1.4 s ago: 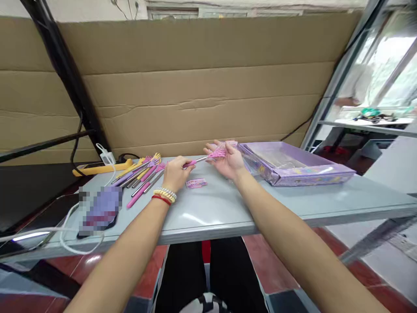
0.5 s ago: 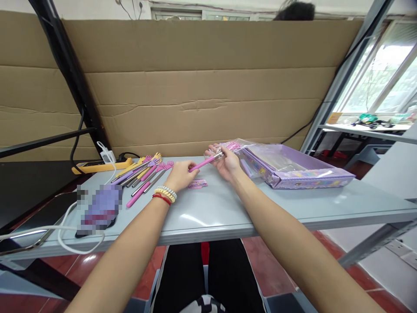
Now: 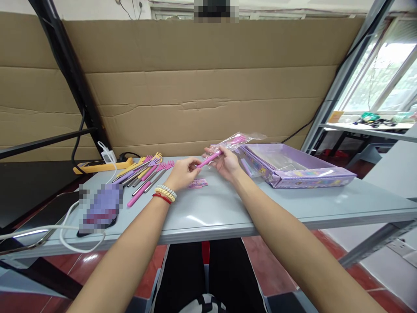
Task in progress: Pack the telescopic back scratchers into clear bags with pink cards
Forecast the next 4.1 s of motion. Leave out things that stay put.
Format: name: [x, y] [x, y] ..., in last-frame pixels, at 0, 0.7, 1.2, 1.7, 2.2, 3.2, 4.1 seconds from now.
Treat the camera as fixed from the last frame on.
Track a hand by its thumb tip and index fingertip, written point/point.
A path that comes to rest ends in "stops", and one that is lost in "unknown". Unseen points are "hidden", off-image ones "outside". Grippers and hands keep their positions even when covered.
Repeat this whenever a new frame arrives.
pink telescopic back scratcher: [220, 152] [220, 156] [214, 150] [202, 148] [188, 160] [177, 156] [175, 150]
clear plastic bag: [235, 143] [225, 145] [218, 146] [202, 146] [187, 157] [176, 154] [173, 148]
left hand: [200, 169]/[202, 165] [210, 181]/[208, 176] [207, 171]/[193, 171] [205, 177]/[197, 168] [199, 160]/[194, 166] [192, 159]/[185, 160] [195, 165]/[185, 156]

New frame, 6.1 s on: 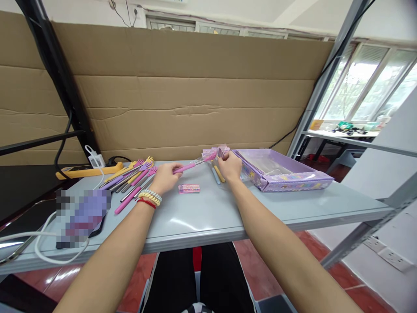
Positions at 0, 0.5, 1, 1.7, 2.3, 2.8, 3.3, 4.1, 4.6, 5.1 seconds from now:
pink telescopic back scratcher: [194, 163] [196, 165] [180, 163] [182, 163] [181, 162] [190, 167] [201, 159] [190, 149] [219, 157] [222, 163]
clear plastic bag: [199, 163] [198, 164] [185, 162] [185, 164] [185, 162] [191, 168] [202, 160] [190, 146] [218, 155] [222, 162]
pink header card: [220, 153] [225, 152] [218, 158] [214, 162] [213, 157] [217, 160] [224, 140] [187, 116] [213, 144] [213, 150]
left hand: [181, 174]/[185, 170] [181, 175]/[184, 171] [171, 169]/[164, 163] [171, 167]/[163, 163] [170, 166]/[162, 163] [177, 173]/[168, 170] [188, 178]/[186, 179] [195, 168]/[195, 175] [185, 165]/[183, 170] [185, 173]/[184, 175]
right hand: [221, 159]/[223, 161] [226, 157]/[231, 158] [217, 163]/[226, 153] [213, 160]/[219, 162] [217, 150]/[217, 158] [215, 159]/[222, 161] [240, 139]/[229, 149] [184, 177]/[198, 181] [220, 169]/[224, 170] [222, 171]/[230, 172]

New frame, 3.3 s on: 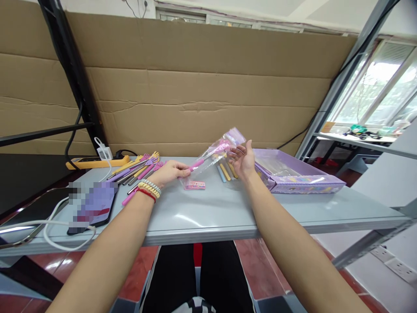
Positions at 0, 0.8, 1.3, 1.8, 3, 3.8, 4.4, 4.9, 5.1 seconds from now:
pink telescopic back scratcher: [208, 156] [198, 146] [226, 155] [228, 162] [228, 164] [228, 164] hidden hidden hidden
clear plastic bag: [210, 156] [198, 142] [225, 153] [228, 160] [228, 164] [228, 164] hidden hidden hidden
pink header card: [235, 137] [197, 111] [220, 141] [220, 148] stops
pink-claw back scratcher with metal shaft: hidden [156, 176] hidden hidden [162, 167] [179, 158] [208, 160] [218, 158] [217, 158]
pink handle grip: [130, 197] [130, 197] [130, 197] [130, 197] [130, 197] [130, 197] [130, 197] [149, 188] [156, 184]
left hand: [194, 174]/[192, 175] [203, 164]/[201, 172] [191, 161]/[189, 166] [191, 169]/[190, 171] [163, 173]/[159, 170] [173, 167]/[173, 166] [194, 165]/[186, 177] unknown
right hand: [249, 138]/[236, 147] [190, 173]/[204, 178] [226, 167]/[230, 168] [227, 169]/[235, 171] [198, 190]/[198, 183] [196, 175]/[199, 173] [210, 152]/[206, 159] [219, 146]/[215, 156] [216, 148]/[213, 157]

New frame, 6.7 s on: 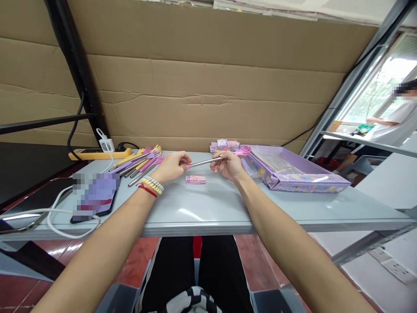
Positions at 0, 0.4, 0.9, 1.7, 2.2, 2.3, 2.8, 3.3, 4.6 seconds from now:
pink-claw back scratcher with metal shaft: [218, 159] [219, 156] [226, 161] [229, 164] [209, 159] [199, 154] [191, 152] [192, 154] [208, 150]
pink handle grip: [185, 166] [192, 162] [198, 166] [222, 170] [203, 164] [193, 158] [183, 158] [184, 159] [197, 169]
clear plastic bag: hidden hidden hidden hidden hidden hidden hidden [279, 153] [198, 162]
left hand: [190, 167]/[190, 165] [195, 165]/[193, 164] [200, 166]/[187, 177] [217, 170]/[205, 185] [198, 164]/[200, 163] [189, 160]/[192, 157] [183, 158]/[185, 157] [185, 159]/[186, 160] [198, 157]/[198, 165]
right hand: [220, 157]/[215, 157] [215, 154]/[210, 156] [256, 137]/[250, 153] [246, 141]/[245, 156] [226, 140]/[224, 152] [226, 141]/[225, 150] [276, 171]/[284, 173] [281, 159]/[286, 160] [207, 140]/[205, 151]

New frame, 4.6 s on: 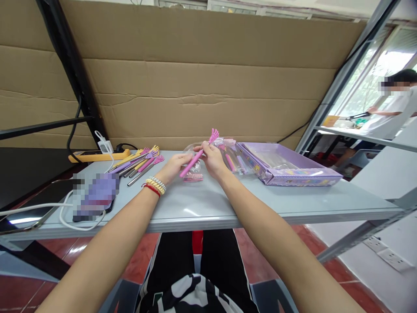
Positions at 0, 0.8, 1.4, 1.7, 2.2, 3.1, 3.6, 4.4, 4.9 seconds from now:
pink-claw back scratcher with metal shaft: [204, 149] [195, 153] [190, 158] [191, 158] [192, 155] [190, 157] [193, 154] [183, 150] [175, 144]
pink handle grip: [190, 165] [214, 177] hidden hidden hidden hidden hidden hidden [190, 156]
clear plastic bag: [194, 160] [144, 148] [170, 146] [177, 149] [180, 143] [175, 149] [180, 146] [171, 144] [158, 132]
left hand: [194, 155]/[195, 163] [165, 147]/[152, 138] [168, 142]/[160, 134] [177, 144]/[164, 135] unknown
right hand: [202, 139]/[201, 149] [194, 153]/[192, 161] [192, 159]/[194, 167] [192, 158]/[192, 157] [192, 155]/[192, 150] [192, 158]/[194, 149] [191, 156]/[194, 143] [190, 155]/[195, 156] [192, 159]/[195, 148]

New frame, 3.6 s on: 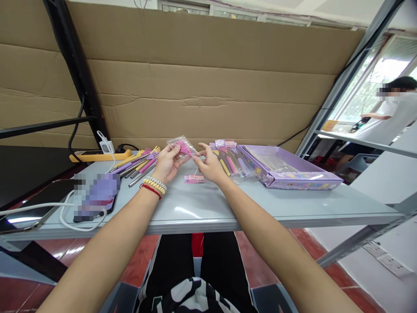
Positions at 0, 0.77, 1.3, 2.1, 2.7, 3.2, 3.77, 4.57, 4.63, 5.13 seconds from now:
pink-claw back scratcher with metal shaft: [195, 156] [185, 152] [177, 145] [171, 143] [165, 148] [171, 151] [178, 144] [178, 144] [179, 143] [182, 143]
pink handle grip: hidden hidden [192, 157] [185, 158] [179, 157] [183, 163] [187, 161] [180, 159] stops
clear plastic bag: [182, 147] [173, 145] [160, 133] [171, 143] [168, 149] [170, 150] [178, 145] [178, 145] [180, 144] [183, 146]
pink header card: hidden hidden hidden hidden hidden hidden hidden [193, 179] [194, 178] [207, 162]
left hand: [181, 144]/[179, 145] [173, 140]/[172, 142] [179, 143]/[175, 146] [179, 145]/[177, 150] [175, 149]/[173, 150] [183, 155]/[181, 154] [196, 166]/[189, 152] [187, 163]/[184, 157] [187, 164]/[184, 157] [185, 167]/[185, 157]
right hand: [193, 157]/[196, 144] [192, 156]/[197, 157] [194, 161]/[196, 149] [188, 167]/[195, 165] [193, 175]/[190, 155] [191, 168]/[193, 167] [189, 166]/[197, 167] [196, 185]/[196, 172] [196, 185]/[195, 175] [204, 169]/[205, 164]

